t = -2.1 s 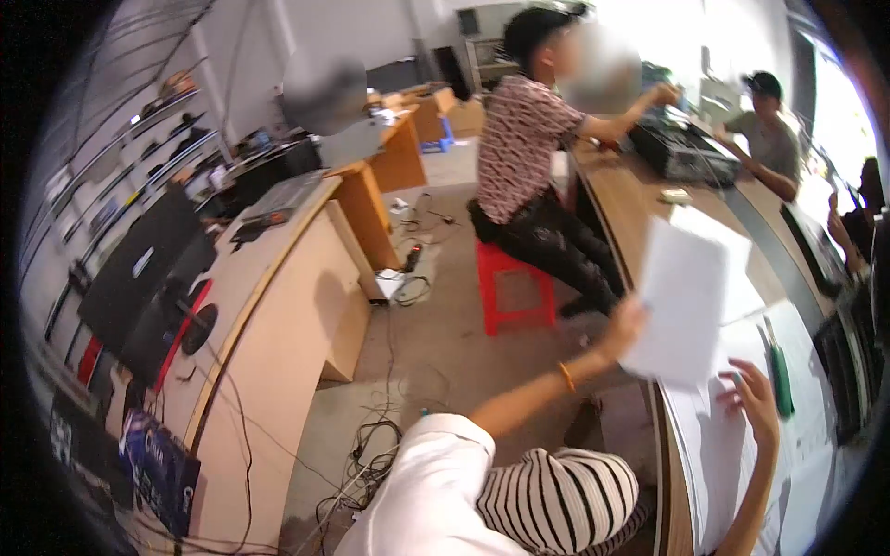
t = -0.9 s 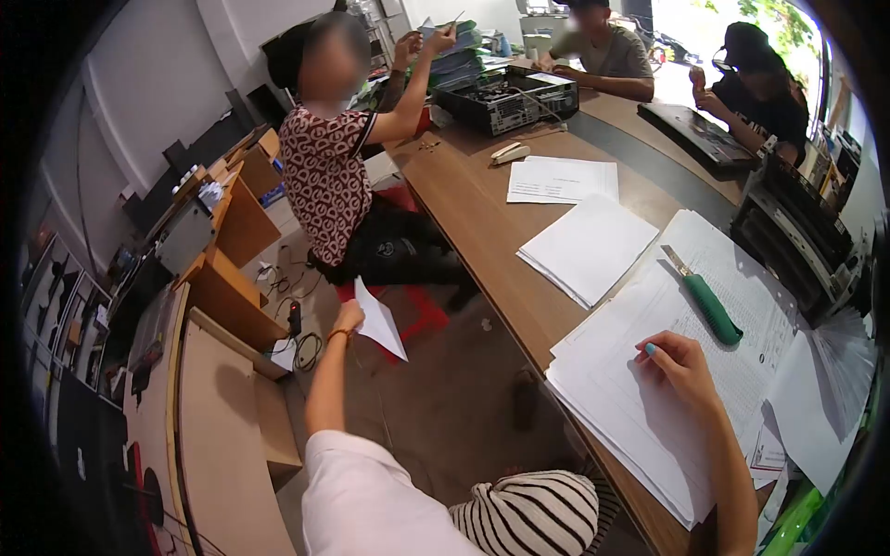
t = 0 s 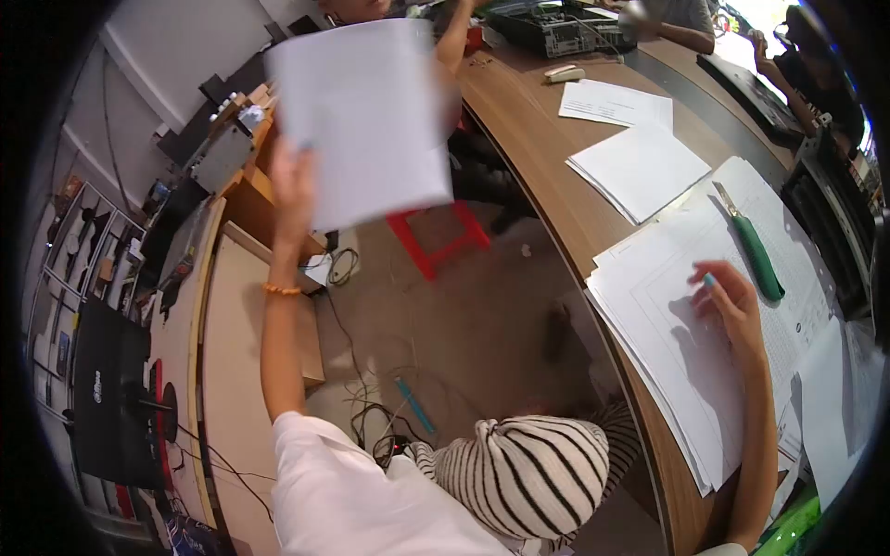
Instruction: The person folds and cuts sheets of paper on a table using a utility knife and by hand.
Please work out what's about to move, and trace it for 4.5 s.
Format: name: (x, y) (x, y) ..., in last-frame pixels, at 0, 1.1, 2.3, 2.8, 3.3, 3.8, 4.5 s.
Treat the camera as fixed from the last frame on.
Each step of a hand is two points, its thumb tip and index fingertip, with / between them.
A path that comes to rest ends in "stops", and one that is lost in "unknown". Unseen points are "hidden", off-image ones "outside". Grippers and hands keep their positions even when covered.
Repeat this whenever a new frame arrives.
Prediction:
small folded white paper: (364, 122) (778, 238) (657, 241) (662, 234) (653, 229) (653, 230) (660, 232)
green utility knife: (754, 250) (754, 250) (788, 302) (771, 324) (762, 316) (759, 309) (761, 304)
left hand: (310, 149)/(312, 134) (771, 216)/(767, 199) (665, 294)/(672, 245) (703, 258)/(704, 215) (693, 268)/(689, 219) (690, 272)/(688, 223) (691, 277)/(696, 230)
right hand: (702, 286)/(690, 279) (852, 331)/(823, 254) (791, 350)/(787, 310) (780, 360)/(779, 319) (768, 349)/(769, 308) (764, 340)/(765, 297) (765, 331)/(767, 289)

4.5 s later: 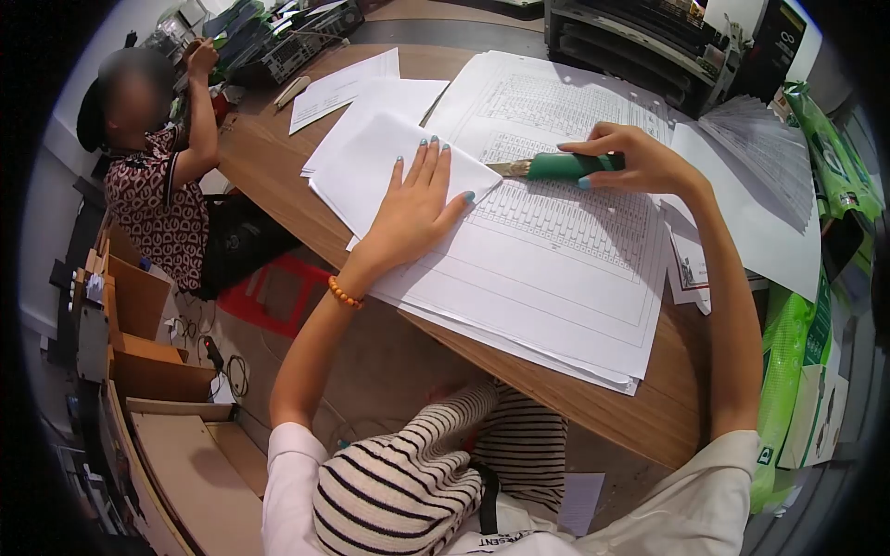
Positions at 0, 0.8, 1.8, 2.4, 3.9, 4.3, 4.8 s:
small folded white paper: (400, 178) hidden (421, 191) (422, 188) (430, 186) (428, 185) (425, 192)
green utility knife: (559, 167) (569, 179) (547, 176) (547, 171) (523, 155) stops
right hand: (589, 188)/(561, 149) (603, 199)/(580, 166) (580, 194)/(555, 164) (578, 190)/(555, 157) (555, 173)/(538, 139) (564, 173)/(550, 142) (552, 172)/(542, 141)

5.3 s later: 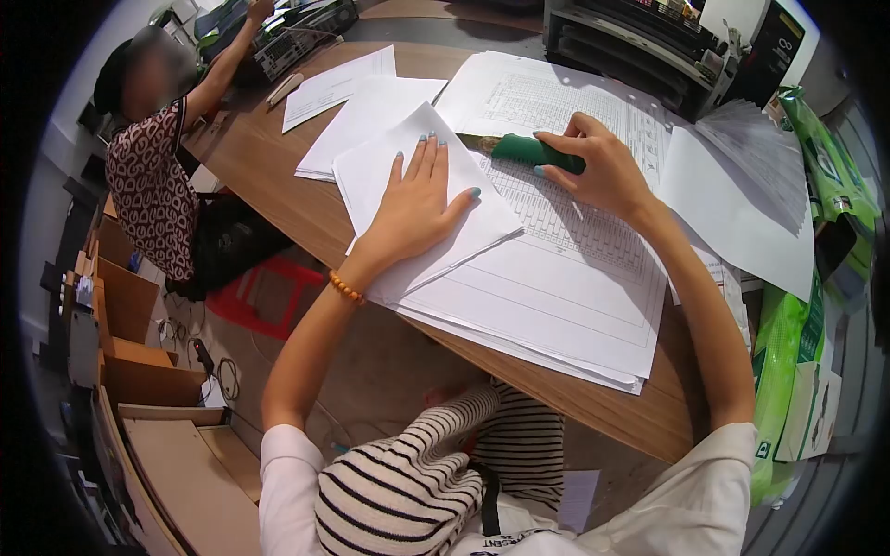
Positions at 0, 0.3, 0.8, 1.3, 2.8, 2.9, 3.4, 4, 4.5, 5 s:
small folded white paper: (423, 199) (422, 198) (420, 196) (418, 194) (356, 101) stops
green utility knife: (523, 150) (502, 150) (466, 124) (507, 73) (619, 69) (648, 78) (667, 104) (680, 124) (663, 110) (656, 115)
large sheet printed with tables: (545, 236) (545, 236) (545, 236) (545, 236) (545, 236) (528, 197) (537, 185) (394, 43) (461, 246) (462, 294)
right hand: (548, 172)/(540, 142) (524, 171)/(522, 139) (490, 142)/(489, 114) (512, 98)/(528, 80) (631, 92)/(638, 75) (653, 99)/(665, 87) (663, 118)/(676, 109) (661, 118)/(675, 109) (659, 121)/(672, 111) (657, 124)/(667, 115)

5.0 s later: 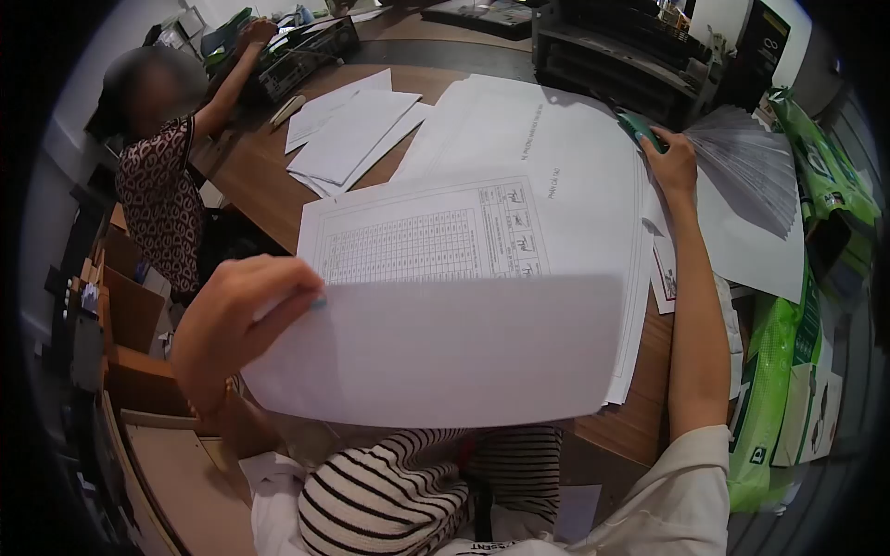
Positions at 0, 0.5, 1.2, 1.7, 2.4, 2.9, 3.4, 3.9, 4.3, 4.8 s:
large sheet printed with tables: (445, 306) (414, 235) (474, 292) (485, 328) (484, 365) (484, 366) (487, 366) (479, 367) (472, 259) (459, 261)
left hand: (312, 303)/(306, 293) (345, 229)/(348, 222) (421, 296)/(426, 291) (400, 250)/(411, 248) (353, 179)/(362, 171) (387, 204)/(384, 190) (308, 173)/(306, 175) (319, 399)/(327, 396) (348, 226)/(348, 237) (344, 225)/(303, 171)
right hand: (642, 137)/(653, 128) (643, 137)/(652, 129) (637, 93)/(644, 83) (473, 254)/(446, 246) (472, 262)/(447, 253) (470, 262)/(447, 253) (471, 264)/(449, 254) (477, 259)/(452, 249) (621, 92)/(584, 74) (512, 350)/(457, 276)

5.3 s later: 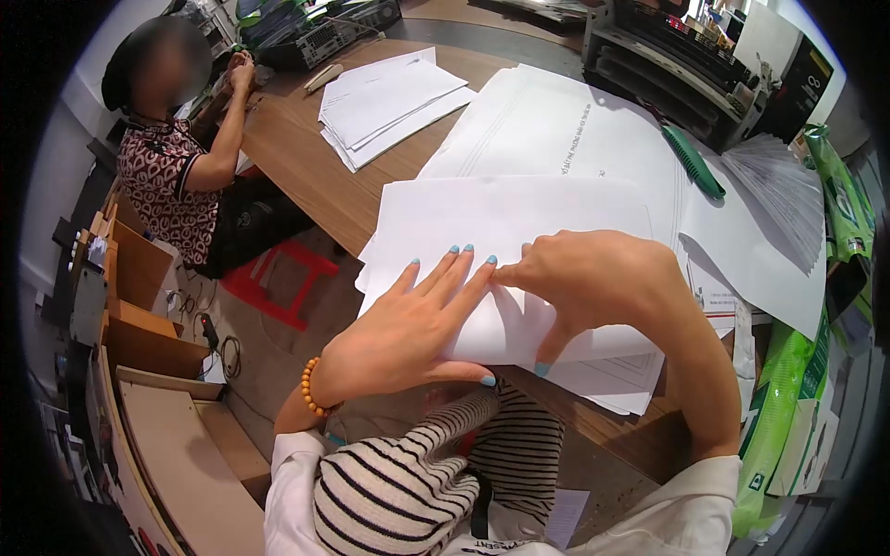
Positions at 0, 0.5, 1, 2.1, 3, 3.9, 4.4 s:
large sheet printed with tables: (508, 257) (511, 257) (512, 258) (519, 269) (543, 275) (535, 274) (533, 278)
left hand: (481, 380)/(479, 266) (480, 382)/(485, 268) (480, 382)/(490, 272) (498, 389)/(492, 282) (468, 350)/(491, 309) (420, 353)/(420, 311) (412, 351)/(425, 328)
right hand: (551, 357)/(511, 284) (554, 354)/(519, 287) (555, 352)/(535, 297) (558, 359)/(537, 307) (546, 434)/(601, 347) (519, 437)/(557, 359) (526, 427)/(555, 357)

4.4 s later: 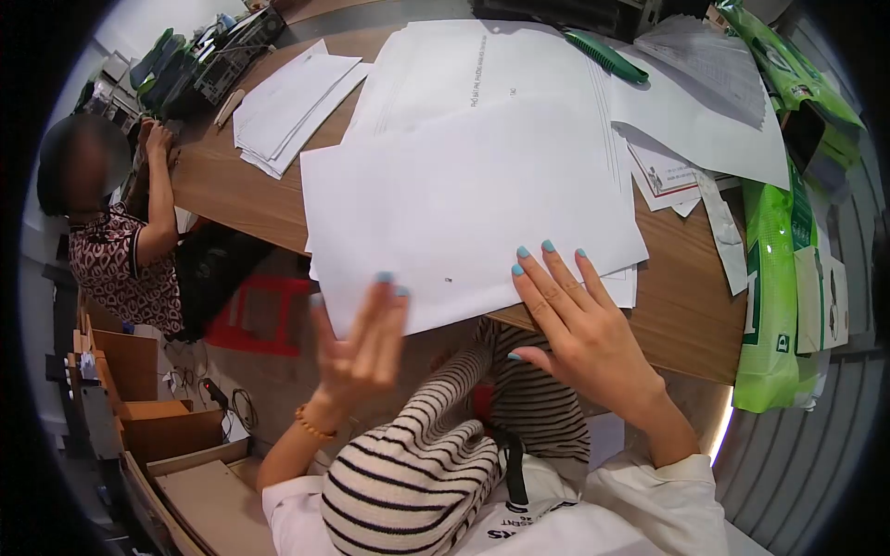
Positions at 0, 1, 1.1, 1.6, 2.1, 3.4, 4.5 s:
green utility knife: (602, 54) (602, 54) (602, 54) (602, 54) (602, 54) (607, 351) (611, 338)
large sheet printed with tables: (473, 208) (465, 222) (467, 218) (478, 217) (291, 71) (427, 189) (431, 185)
left hand: (384, 323)/(389, 296) (433, 353)/(426, 301) (420, 321)/(431, 290) (296, 347)/(285, 326) (83, 233)/(71, 208) (476, 246)/(483, 209) (477, 252)/(488, 203)
right hand: (522, 359)/(522, 277) (533, 349)/(522, 275) (537, 342)/(525, 273) (537, 339)/(524, 277) outside (626, 387)/(638, 349) (630, 379)/(642, 335)

